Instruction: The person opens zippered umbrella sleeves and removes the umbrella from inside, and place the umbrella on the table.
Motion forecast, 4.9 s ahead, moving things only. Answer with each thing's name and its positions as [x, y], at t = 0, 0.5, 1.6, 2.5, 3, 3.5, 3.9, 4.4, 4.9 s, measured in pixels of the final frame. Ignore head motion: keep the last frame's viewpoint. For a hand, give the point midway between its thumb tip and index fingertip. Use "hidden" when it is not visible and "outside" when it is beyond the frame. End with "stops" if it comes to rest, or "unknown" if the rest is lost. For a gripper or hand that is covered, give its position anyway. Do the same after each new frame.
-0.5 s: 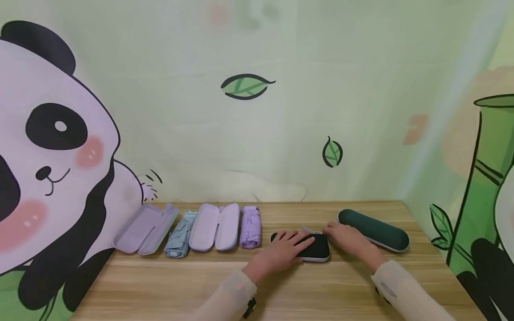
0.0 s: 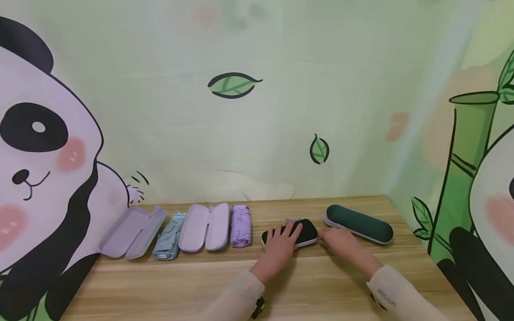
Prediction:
left hand: [295, 230] [293, 226] [286, 242] [292, 236] [293, 235] [294, 235] [287, 236] [290, 230] [289, 226]
right hand: [314, 235] [307, 237] [297, 224] [300, 243] [302, 252] [301, 253] [309, 244] [315, 238] [316, 239]

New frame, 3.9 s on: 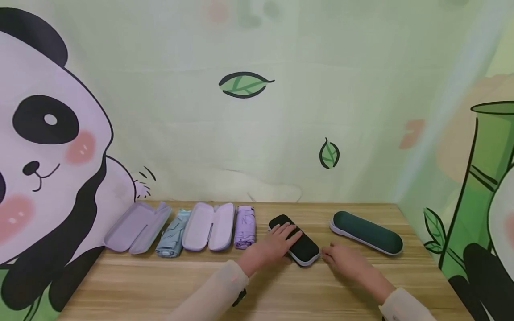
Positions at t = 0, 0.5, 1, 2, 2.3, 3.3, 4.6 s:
left hand: [292, 240] [294, 234] [294, 230] [295, 229] [287, 236] [289, 239] [295, 235]
right hand: [314, 250] [320, 245] [321, 245] [316, 250] [321, 238] [301, 249] [316, 230]

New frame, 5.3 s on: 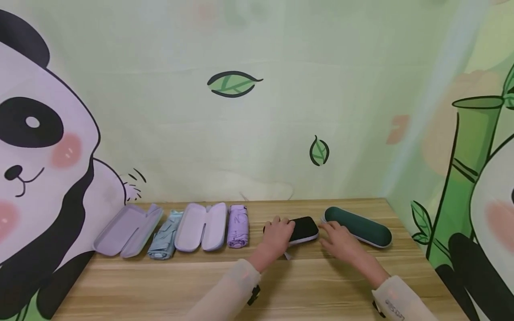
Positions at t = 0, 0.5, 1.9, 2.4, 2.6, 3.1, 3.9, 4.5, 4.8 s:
black zippered umbrella case with gray lining: [291, 232] [291, 233] [290, 233] [291, 232] [294, 231] [296, 225] [294, 222] [286, 225] [286, 225]
left hand: [285, 228] [284, 225] [304, 239] [301, 238] [302, 237] [304, 231] [295, 222] [266, 222] [271, 222]
right hand: [312, 226] [311, 227] [315, 228] [312, 228] [311, 227] [313, 228] [312, 229] [300, 225] [295, 223]

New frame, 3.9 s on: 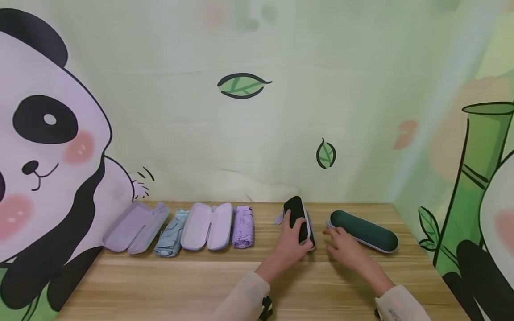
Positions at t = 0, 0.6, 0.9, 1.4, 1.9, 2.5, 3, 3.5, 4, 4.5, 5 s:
black zippered umbrella case with gray lining: [299, 224] [291, 227] [291, 227] [288, 227] [286, 224] [286, 223] stops
black folded umbrella: hidden [299, 226] [299, 226] [299, 226] [299, 226] [299, 221] [297, 218] [297, 219] [297, 219] [313, 215] [322, 230]
left hand: [300, 224] [271, 223] [276, 224] [273, 235] [274, 233] [277, 227] [277, 226] [277, 227] [277, 227] [276, 228] [283, 230]
right hand: [317, 232] [305, 227] [300, 225] [301, 225] [300, 224] [295, 212] [289, 209] [287, 208] [288, 209] [302, 201] [311, 214]

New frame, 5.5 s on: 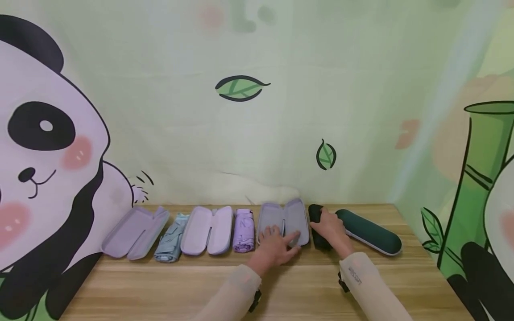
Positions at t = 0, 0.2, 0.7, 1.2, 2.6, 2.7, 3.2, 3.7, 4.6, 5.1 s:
dark green zippered umbrella case: [368, 232] [368, 232] [368, 232] [368, 232] [364, 233] [366, 234] [365, 233] [367, 234] [366, 235] [360, 246]
left hand: [293, 233] [296, 234] [296, 235] [294, 235] [324, 228] [327, 229] [342, 233] [352, 241] [375, 232] [368, 244]
right hand: [310, 211] [310, 212] [308, 213] [308, 214] [357, 216] [364, 218] [373, 219] [379, 225] [389, 226] [388, 224]

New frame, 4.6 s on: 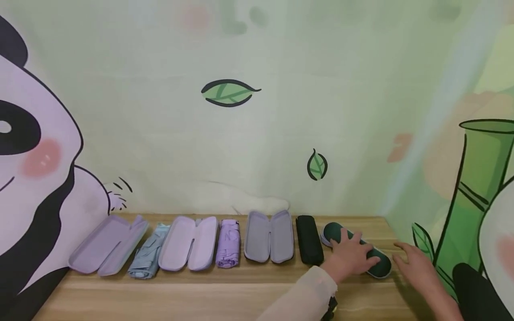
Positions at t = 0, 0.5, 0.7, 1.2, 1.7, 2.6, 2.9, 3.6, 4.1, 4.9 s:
dark green zippered umbrella case: [357, 250] [349, 261] [346, 261] [346, 261] [352, 271] [357, 279] [357, 278] [356, 276] [309, 282] [282, 283]
left hand: [365, 247] [358, 260] [353, 248] [342, 243] [354, 261] [351, 272] [347, 269] [345, 268] [300, 274] [272, 272]
right hand: [380, 241] [379, 239] [380, 241] [376, 244] [373, 247] [375, 263] [375, 263] [370, 258] [331, 265] [309, 266]

